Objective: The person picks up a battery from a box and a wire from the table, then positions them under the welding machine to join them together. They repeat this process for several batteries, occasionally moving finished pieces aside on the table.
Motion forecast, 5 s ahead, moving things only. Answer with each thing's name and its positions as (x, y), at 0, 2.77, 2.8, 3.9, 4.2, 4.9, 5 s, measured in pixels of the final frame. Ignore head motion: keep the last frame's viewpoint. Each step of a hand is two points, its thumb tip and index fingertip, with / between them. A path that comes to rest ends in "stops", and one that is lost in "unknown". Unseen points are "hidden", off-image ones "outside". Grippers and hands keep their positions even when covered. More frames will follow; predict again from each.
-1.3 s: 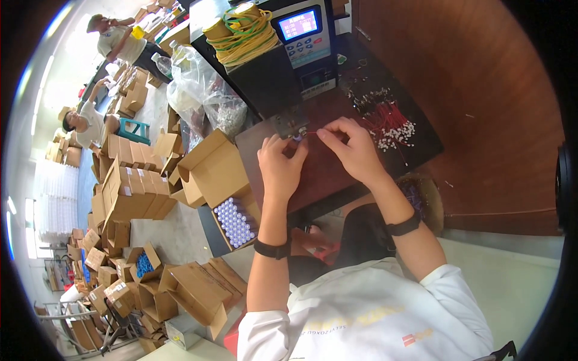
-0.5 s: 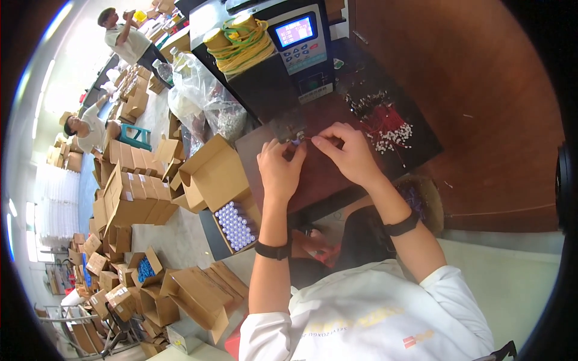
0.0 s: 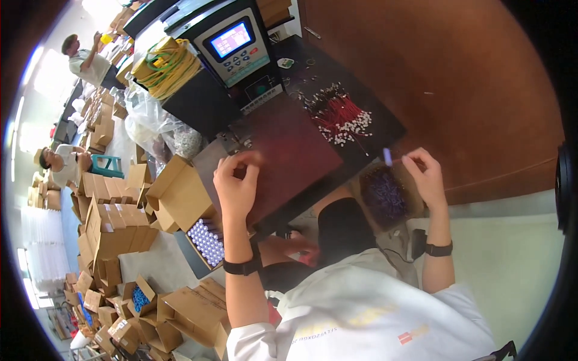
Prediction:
red wire with white connector: hidden (278, 134) (278, 134) (277, 131) (283, 128) (261, 145) (261, 146)
left hand: (249, 165)/(250, 155) (254, 166)/(244, 162) (255, 163)/(245, 159) (258, 153)/(249, 154) stops
right hand: (403, 159)/(406, 161) (284, 135)/(284, 139) (283, 135)/(283, 138) (282, 133)/(284, 134) (288, 128)/(288, 129) (265, 146)/(269, 148) (265, 147)/(268, 148)

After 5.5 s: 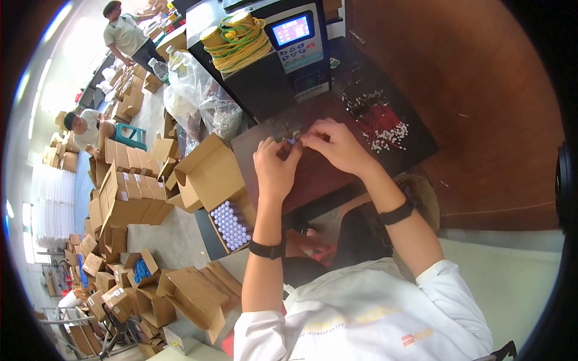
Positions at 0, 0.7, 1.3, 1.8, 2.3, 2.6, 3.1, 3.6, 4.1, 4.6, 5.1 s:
purple cylindrical battery: (292, 142) (423, 202) hidden hidden hidden hidden hidden hidden hidden hidden hidden
red wire with white connector: (302, 138) (432, 205) hidden hidden hidden hidden hidden hidden hidden hidden hidden
red wire with white connector: hidden hidden hidden (408, 148) (412, 176) (362, 203) (339, 227) hidden hidden hidden (362, 231)
red wire with white connector: hidden hidden hidden (407, 150) (416, 181) (370, 221) (346, 248) hidden hidden hidden (361, 226)
left hand: (299, 146)/(292, 145) (309, 154)/(302, 150) (306, 156)/(302, 156) (306, 154)/(302, 155) (334, 178)/(332, 177) (369, 227)/(366, 222) (351, 235)/(346, 234) (341, 232)/(337, 233) (325, 228)/(321, 226) (343, 239)/(340, 234) (355, 236)/(355, 235)
right hand: (306, 140)/(308, 141) (434, 201)/(437, 201) (401, 150)/(405, 147) (418, 151)/(417, 150) (420, 195)/(414, 190) (374, 227)/(370, 223) (353, 241)/(350, 238) (340, 237)/(339, 230) (326, 234)/(322, 231) (348, 244)/(345, 232) (366, 245)/(362, 234)

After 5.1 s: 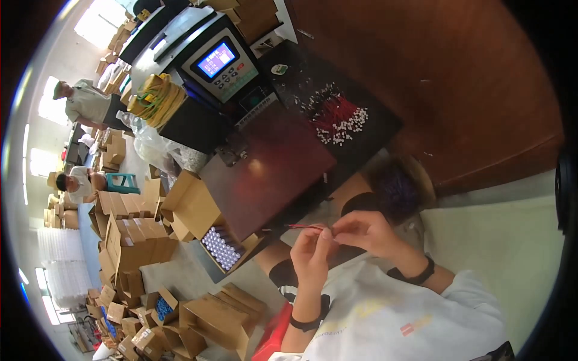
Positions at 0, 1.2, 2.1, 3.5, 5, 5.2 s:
red wire with white connector: (332, 226) (324, 219) (336, 160) (290, 131) (287, 126) (289, 118)
red wire with white connector: (305, 227) (284, 207) (214, 164) stops
purple cylindrical battery: hidden hidden hidden (247, 168) (253, 154) (254, 154)
left hand: (327, 232)/(327, 231) (310, 236)/(305, 226) (229, 207)/(221, 206) (249, 173)/(239, 171) (257, 159)/(248, 159) (258, 161)/(248, 160)
right hand: (340, 239)/(334, 229) (329, 217)/(333, 211) (349, 172)/(346, 168) (301, 133)/(300, 134) (298, 126)/(298, 128) (300, 124)/(299, 129)

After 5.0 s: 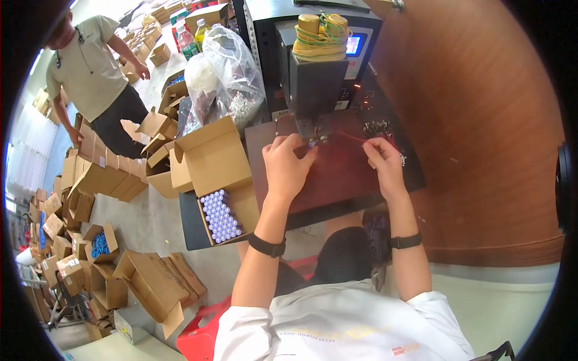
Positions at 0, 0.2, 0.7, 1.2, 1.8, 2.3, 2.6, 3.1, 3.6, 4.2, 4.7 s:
red wire with white connector: (356, 138) (361, 133) (382, 121) (383, 117) (379, 120) (379, 121) (384, 118) (399, 116) (342, 149) (328, 146) (328, 147)
right hand: (366, 144)/(363, 145) (368, 143)/(363, 147) (389, 136)/(379, 131) (388, 135)/(375, 129) (382, 139)/(370, 133) (383, 139)/(370, 133) (383, 138)/(372, 130) (398, 132)/(387, 126) (353, 153)/(345, 156) (338, 149)/(334, 155) (337, 150)/(334, 155)

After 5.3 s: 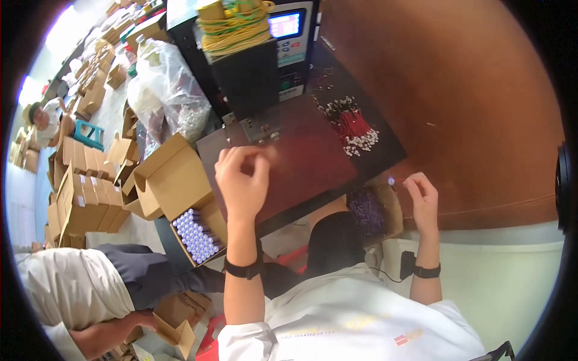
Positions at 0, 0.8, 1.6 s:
red wire with white connector: (228, 138) (242, 179) (309, 196)
left hand: (259, 156)/(258, 151) (234, 209)/(232, 211) (211, 233)/(202, 232)
right hand: (406, 182)/(405, 185) (348, 208)/(345, 205) (319, 201)/(310, 200)

